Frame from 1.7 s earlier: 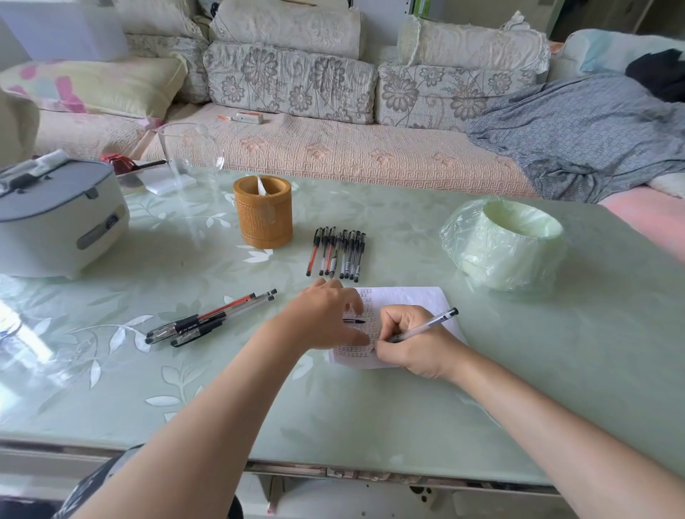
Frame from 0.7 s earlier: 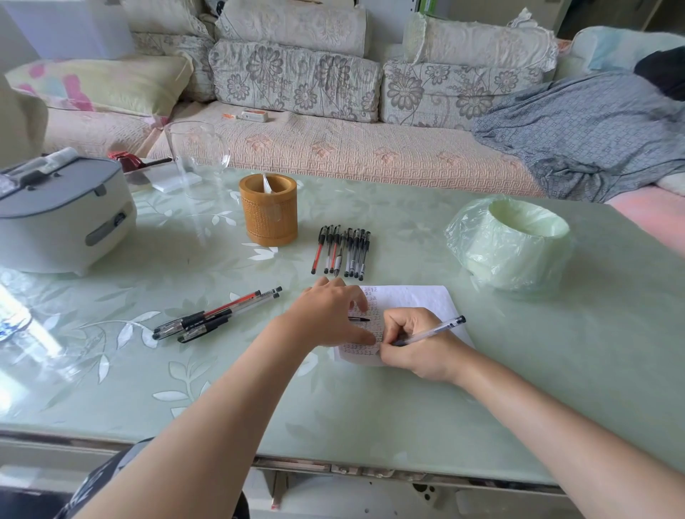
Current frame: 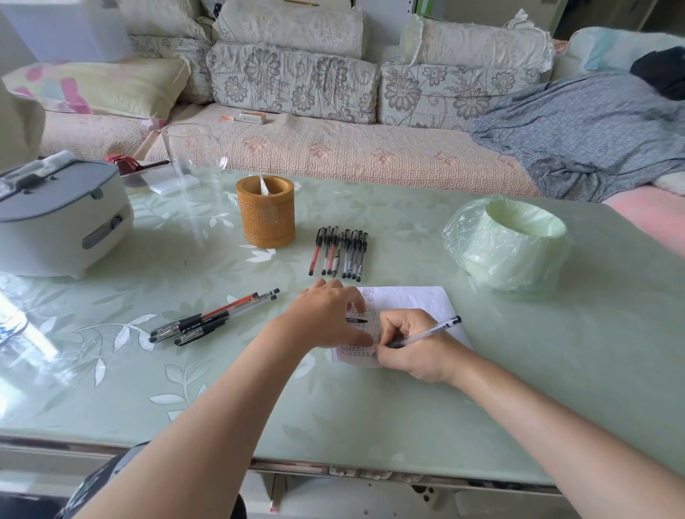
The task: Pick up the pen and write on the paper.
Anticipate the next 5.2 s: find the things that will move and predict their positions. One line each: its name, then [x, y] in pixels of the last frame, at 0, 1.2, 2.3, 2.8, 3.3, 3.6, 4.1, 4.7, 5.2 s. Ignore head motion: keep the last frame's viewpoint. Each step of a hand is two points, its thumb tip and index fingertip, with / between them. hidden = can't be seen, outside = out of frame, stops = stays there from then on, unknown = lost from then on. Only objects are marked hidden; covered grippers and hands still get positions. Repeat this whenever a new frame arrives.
clear pen with black grip: [425, 333] [426, 312] [399, 307] [422, 321] [436, 280] [500, 268] [511, 184] [500, 199] [490, 211]
left hand: [374, 341]/[365, 307] [358, 301]/[365, 307] [374, 302]/[377, 311] [402, 323]/[387, 333] [432, 256]/[427, 284] [445, 290]/[445, 282] [438, 316]/[430, 287] [420, 307]/[414, 280] [257, 282]/[264, 270]
right hand: [375, 351]/[391, 349] [425, 290]/[403, 275] [403, 307]/[387, 304] [383, 336]/[423, 333] [431, 284]/[436, 287] [493, 248]/[488, 251] [511, 191]/[513, 198] [450, 214]/[442, 220] [291, 277]/[277, 275]

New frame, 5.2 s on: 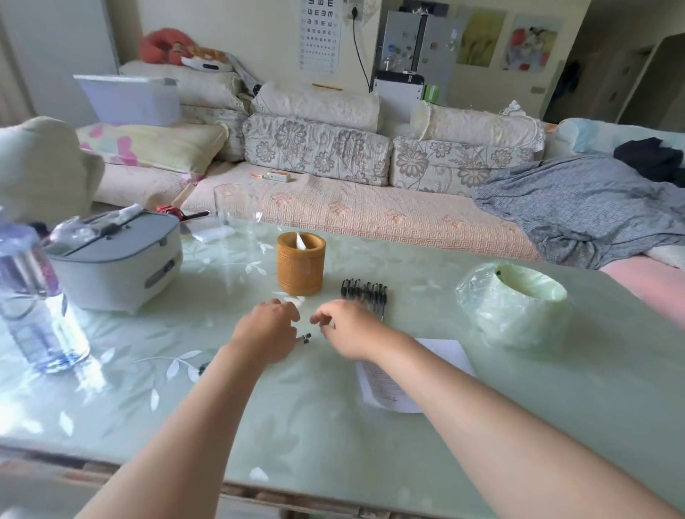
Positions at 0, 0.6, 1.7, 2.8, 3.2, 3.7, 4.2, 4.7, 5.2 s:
clear pen with black grip: [269, 350] [279, 345] [390, 350] [421, 356] [435, 363] [449, 376] [445, 383] stops
left hand: [293, 325]/[298, 316] [266, 356]/[269, 340] [372, 354]/[379, 349] [366, 362]/[374, 355] [379, 384]/[388, 354] [395, 386]/[390, 352] stops
right hand: [325, 323]/[311, 321] [297, 342]/[296, 330] [380, 351]/[389, 362] [417, 361]/[399, 359] [409, 365]/[399, 354] [403, 394]/[415, 391] [401, 395]/[416, 393] stops

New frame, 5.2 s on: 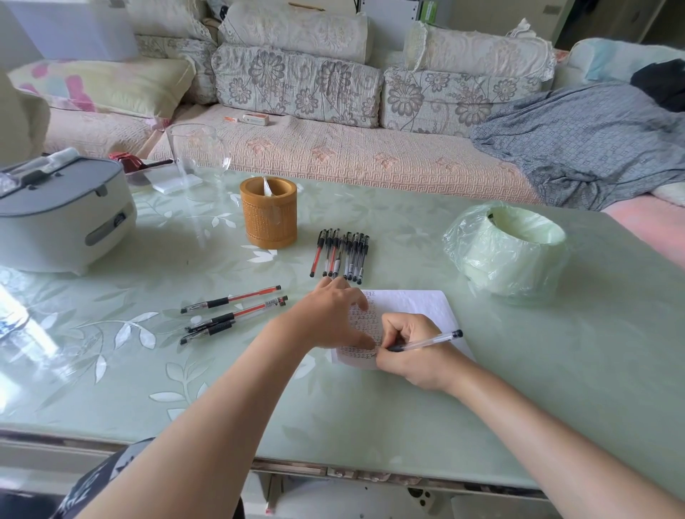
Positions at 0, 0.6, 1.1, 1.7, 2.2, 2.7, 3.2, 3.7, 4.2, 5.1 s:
clear pen with black grip: [426, 341] [429, 342] [429, 336] [414, 318] [394, 308] [412, 318] [407, 325] [408, 325] [373, 292] [323, 247]
red pen with black grip: [231, 299] [231, 299] [231, 299] [231, 299] [231, 299] [231, 299] [231, 299] [231, 299] [231, 299] [258, 293]
left hand: [376, 345]/[368, 305] [376, 344]/[368, 305] [375, 344]/[367, 306] [344, 322]/[348, 315] [349, 309]/[352, 299] [385, 319]/[374, 313] [386, 326]/[378, 327] [387, 338]/[378, 332] [343, 272]/[343, 272] [246, 294]/[261, 288]
right hand: [379, 355]/[396, 352] [380, 355]/[394, 353] [383, 352]/[395, 350] [400, 301]/[380, 286] [391, 308]/[378, 303] [389, 326]/[397, 325] [361, 324]/[403, 338] [365, 333]/[407, 337] [385, 302]/[369, 290] [337, 267]/[340, 264]

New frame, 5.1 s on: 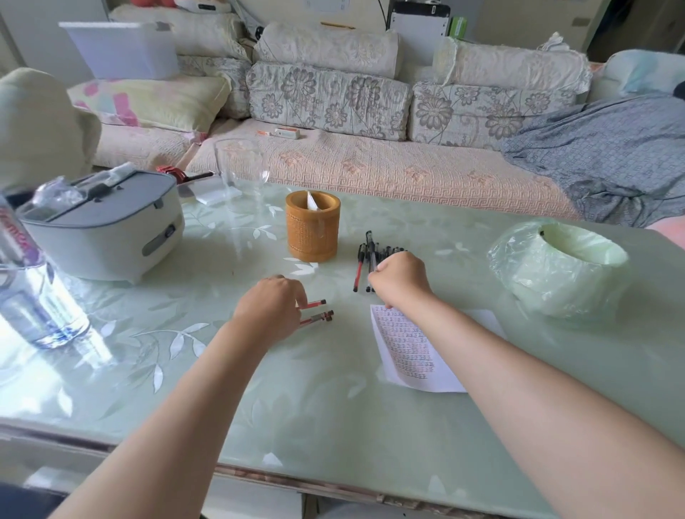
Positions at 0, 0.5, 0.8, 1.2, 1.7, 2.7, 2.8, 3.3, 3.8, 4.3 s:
clear pen with black grip: [370, 262] [412, 260] [409, 259] [430, 274] stops
red pen with black grip: [303, 306] [300, 307] [310, 294] [356, 291] [397, 316] [447, 326] [446, 326] [459, 328] [494, 327] [495, 355]
left hand: [292, 307]/[306, 302] [287, 299]/[303, 296] [304, 288]/[313, 286] [341, 286]/[350, 284] [353, 315]/[359, 314] [414, 325]/[421, 325] [411, 324]/[418, 324] [392, 311]/[398, 311] [391, 332]/[398, 323] [422, 359]/[415, 330]
right hand: [383, 283]/[387, 280] [410, 278]/[412, 278] [397, 277]/[402, 273] [389, 289]/[362, 278] [426, 314]/[415, 313] [426, 324]/[425, 331] [422, 323]/[421, 329] [450, 322]/[429, 303] [444, 325]/[430, 326] [436, 369]/[447, 367]

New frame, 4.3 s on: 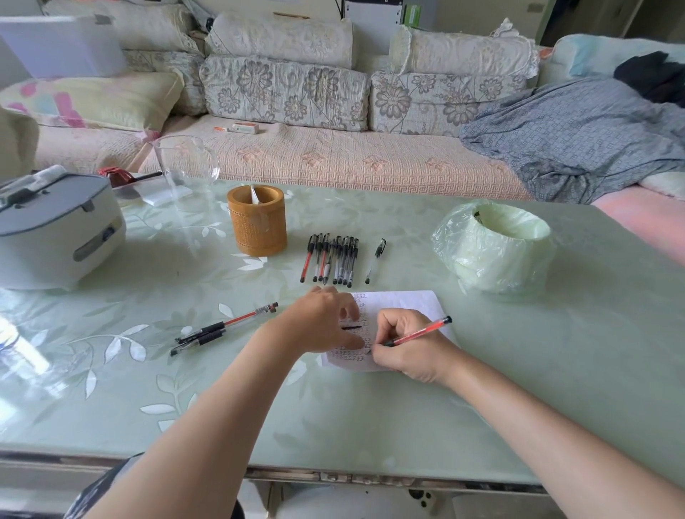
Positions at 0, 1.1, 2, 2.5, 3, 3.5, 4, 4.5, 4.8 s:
red pen with black grip: [418, 332] [418, 338] [420, 340] [418, 337] [414, 310] [392, 298] [380, 306] [397, 319] [396, 321]
left hand: [363, 342]/[357, 316] [369, 342]/[357, 316] [369, 343]/[355, 316] [367, 342]/[355, 316] [340, 327]/[341, 318] [340, 303]/[344, 296] [355, 314]/[357, 304] [378, 330]/[368, 328] [377, 332]/[367, 330]
right hand: [374, 350]/[382, 347] [375, 354]/[387, 351] [373, 357]/[387, 354] [376, 357]/[389, 352] [392, 308]/[374, 297] [386, 299]/[376, 281] [376, 307]/[360, 301] [356, 326]/[395, 330] [361, 327]/[395, 334]

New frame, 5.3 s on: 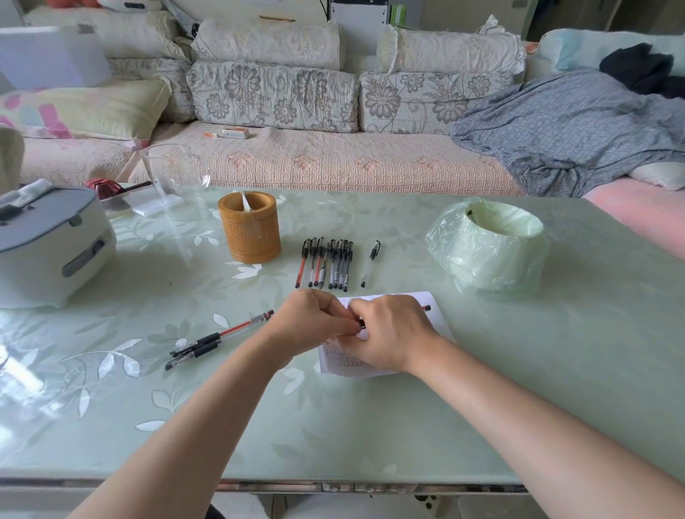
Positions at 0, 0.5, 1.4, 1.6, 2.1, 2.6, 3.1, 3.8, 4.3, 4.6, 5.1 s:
red pen with black grip: [378, 320] [297, 290] [283, 270] [289, 269] stops
red pen with black grip: [222, 334] [222, 334] [184, 334] [212, 319] [293, 308] [358, 328] [388, 334] [384, 325] [389, 326] [410, 352] [415, 340]
left hand: [357, 334]/[349, 328] [259, 280]/[261, 270] [210, 325]/[225, 327] [224, 307]/[239, 310] [313, 303]/[318, 301] [322, 319]/[332, 318] [351, 321]/[359, 321] [356, 323]/[360, 322] [337, 318]/[343, 316] [340, 328]/[348, 324] [356, 343]/[352, 324]
right hand: [334, 333]/[360, 328] [324, 302]/[317, 308] [275, 278]/[278, 276] [287, 282]/[279, 277] [330, 302]/[322, 304] [384, 317]/[369, 316] [368, 326]/[365, 328] [360, 319]/[363, 328] [382, 318]/[366, 305] [389, 322]/[366, 316] [379, 352]/[376, 346]

